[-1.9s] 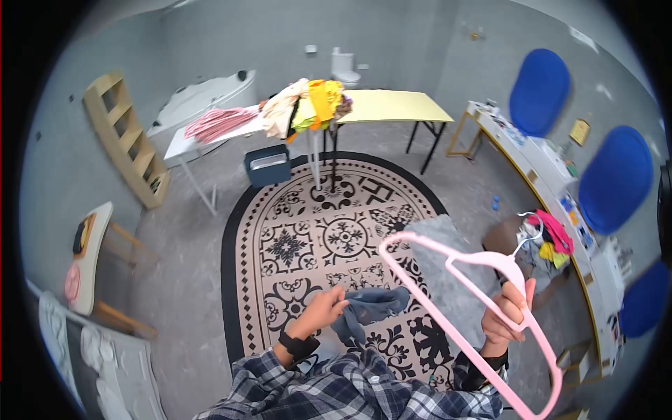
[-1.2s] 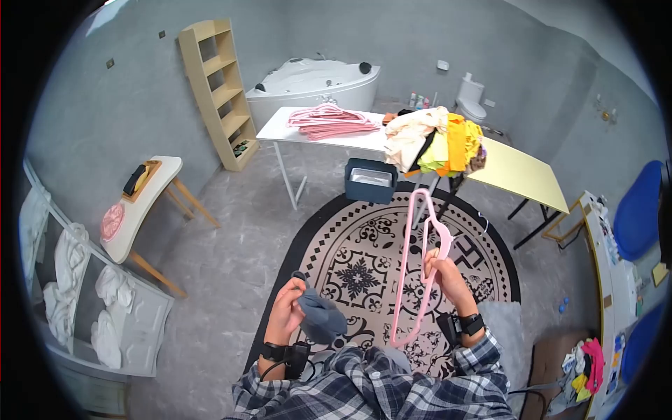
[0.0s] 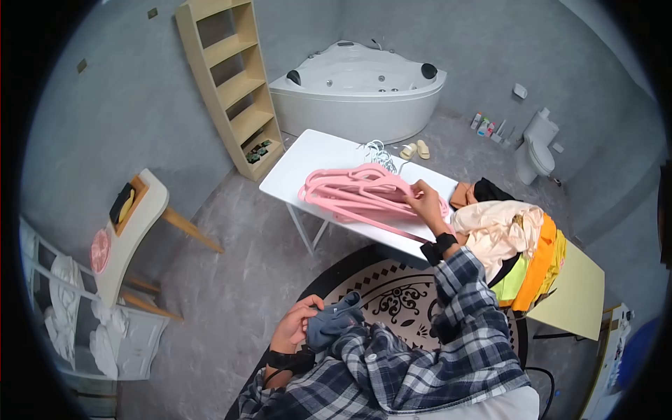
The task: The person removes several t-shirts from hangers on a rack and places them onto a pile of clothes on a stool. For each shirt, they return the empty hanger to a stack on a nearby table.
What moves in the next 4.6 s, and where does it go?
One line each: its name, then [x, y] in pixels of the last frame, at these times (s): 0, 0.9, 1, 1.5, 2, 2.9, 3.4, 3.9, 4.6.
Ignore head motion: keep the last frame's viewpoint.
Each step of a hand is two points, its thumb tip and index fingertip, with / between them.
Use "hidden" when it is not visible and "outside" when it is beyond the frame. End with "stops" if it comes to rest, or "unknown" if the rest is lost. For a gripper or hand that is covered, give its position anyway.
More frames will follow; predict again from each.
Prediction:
gray-blue t-shirt: [334, 320] [373, 266] [399, 295] [497, 407] outside outside hidden hidden hidden
left hand: [315, 310]/[318, 306] [390, 257]/[392, 258] [432, 283]/[432, 285] outside/[526, 387] outside/[540, 416] unknown
right hand: [407, 196]/[413, 190] [394, 273]/[388, 239] [399, 311]/[395, 280] outside/[501, 405] outside outside unknown

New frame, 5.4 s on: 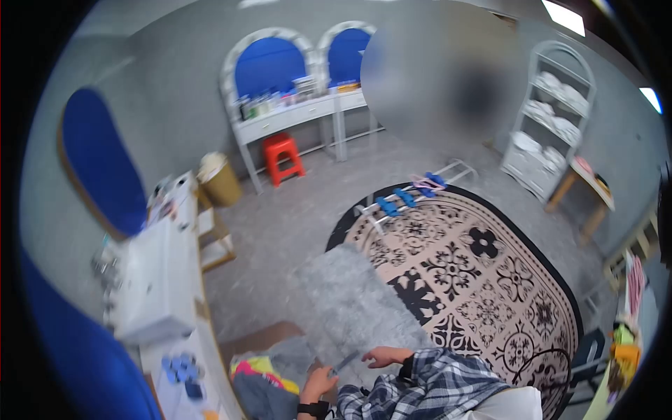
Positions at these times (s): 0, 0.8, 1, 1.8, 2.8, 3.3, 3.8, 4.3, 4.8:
navy t-shirt with lettering: hidden [476, 93] [476, 93] [476, 93] [476, 93] [476, 93] [474, 86] [489, 120] [508, 161]
pink plastic hanger: hidden [484, 62] [484, 62] [484, 62] [484, 62] [484, 62] [484, 58] [497, 89] [516, 121]
left hand: [336, 376]/[329, 367] [449, 294]/[443, 291] [452, 267]/[445, 266] [513, 139]/[514, 140] [510, 82]/[511, 85] [497, 97]/[499, 101] [496, 92]/[494, 91] [491, 90]/[487, 85] [504, 119]/[501, 119]
right hand: [369, 368]/[362, 361] [491, 294]/[486, 294] [491, 267]/[489, 268] [507, 164]/[505, 165] [510, 140]/[508, 141] [507, 83]/[507, 81] [495, 67]/[495, 68] [511, 97]/[511, 98] [526, 133]/[528, 135]

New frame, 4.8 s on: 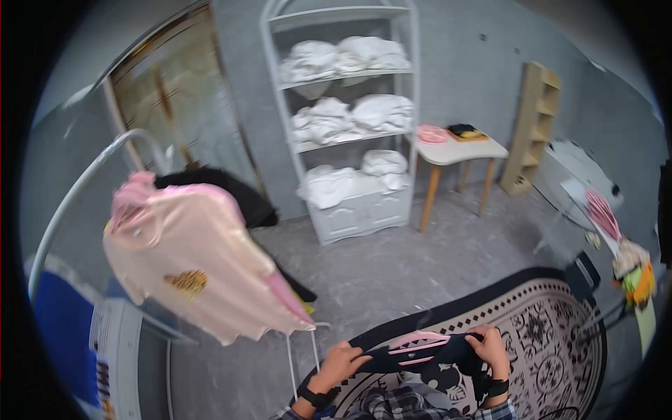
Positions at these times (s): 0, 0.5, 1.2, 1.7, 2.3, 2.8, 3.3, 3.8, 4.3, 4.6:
navy t-shirt with lettering: [420, 359] [501, 357] [554, 335] [570, 286] [590, 266] [598, 239] [597, 217] [606, 219] [631, 224] [634, 241]
pink plastic hanger: [419, 342] [547, 339] [585, 299] [597, 269] [635, 220] [620, 193] [607, 193] hidden hidden hidden
left hand: [369, 359]/[360, 357] [517, 341]/[511, 339] [571, 295]/[565, 292] [584, 239]/[580, 235] [604, 240]/[602, 235] [608, 214]/[605, 211] [607, 202]/[605, 200] [614, 202]/[612, 200] [638, 197]/[638, 194] [640, 234]/[641, 235]
right hand: [467, 340]/[471, 334] [543, 342]/[548, 343] [586, 305]/[590, 311] [602, 281]/[603, 284] [635, 233]/[635, 235] [624, 205]/[625, 206] [609, 196]/[608, 198] [616, 201]/[614, 201] [640, 221]/[639, 222] [646, 221]/[646, 222]

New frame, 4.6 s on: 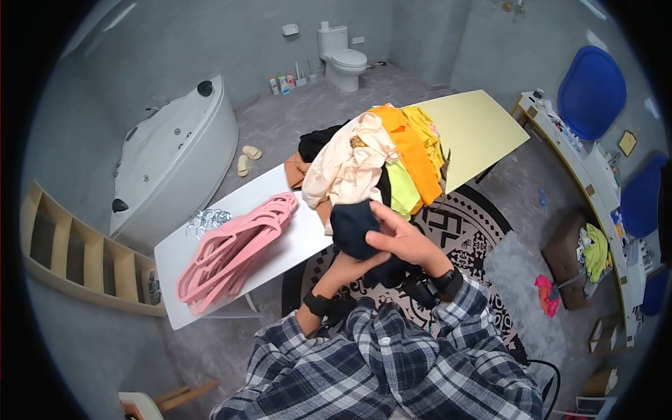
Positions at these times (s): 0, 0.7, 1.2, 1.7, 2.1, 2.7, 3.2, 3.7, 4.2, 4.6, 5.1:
navy t-shirt with lettering: [359, 233] [402, 197] [399, 146] [367, 146] stops
left hand: [385, 260]/[377, 227] [330, 170]/[322, 159] [395, 151]/[387, 129] [376, 164]/[373, 146] [407, 197]/[413, 187] [508, 278]/[509, 277] [550, 341]/[551, 342] [540, 412]/[537, 416] outside unknown
right hand: [375, 235]/[364, 202] [457, 196]/[460, 184] [397, 130]/[403, 107] [382, 176]/[381, 162] [429, 230]/[430, 228] [503, 319]/[504, 318] [527, 375]/[525, 378] outside outside unknown

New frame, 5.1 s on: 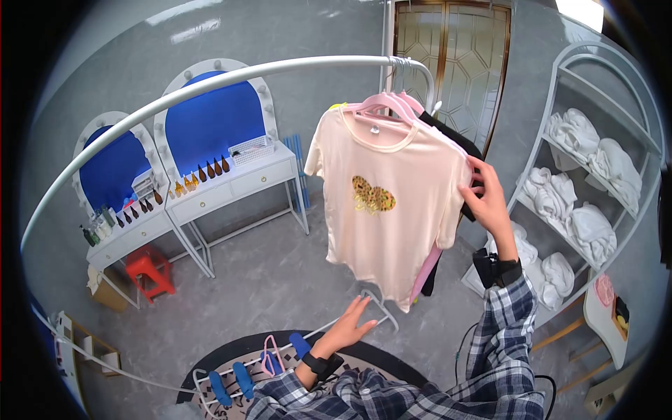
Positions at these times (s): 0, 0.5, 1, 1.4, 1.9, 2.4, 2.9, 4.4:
cream t-shirt with leopard heart: [380, 205] [380, 195] [386, 304] [393, 363] outside outside outside hidden
pink plastic hanger: [382, 106] [373, 104] [350, 233] [431, 337] outside hidden hidden hidden
left hand: [376, 324]/[367, 299] [376, 288]/[370, 268] [342, 280]/[341, 261] [370, 318]/[373, 319] outside unknown
right hand: [464, 188]/[471, 162] [453, 153]/[449, 161] [438, 303]/[437, 312] [436, 415]/[435, 418] outside unknown

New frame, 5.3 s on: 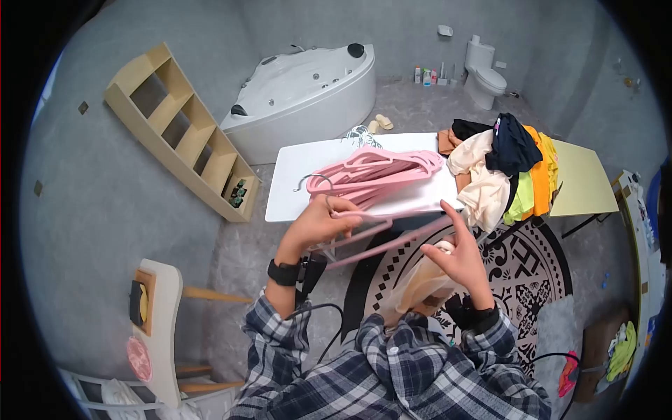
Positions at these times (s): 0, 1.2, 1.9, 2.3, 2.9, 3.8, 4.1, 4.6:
cream t-shirt with leopard heart: [422, 286] [425, 187] [502, 186] [537, 209] [560, 169] [554, 150] hidden hidden
pink plastic hanger: [362, 231] [374, 163] hidden hidden hidden hidden hidden hidden
left hand: [358, 217]/[359, 218] [349, 154]/[347, 140] [497, 180]/[506, 178] [514, 172]/[514, 164] [563, 165]/[560, 150] [567, 229]/[568, 230] [574, 307]/[574, 308] [559, 394]/[555, 396]
right hand: [424, 251]/[440, 208] [447, 165]/[447, 168] [500, 227]/[515, 197] [572, 249]/[572, 244] [569, 189]/[574, 176] [564, 264]/[562, 264] [553, 338]/[551, 339] [531, 418]/[528, 419]

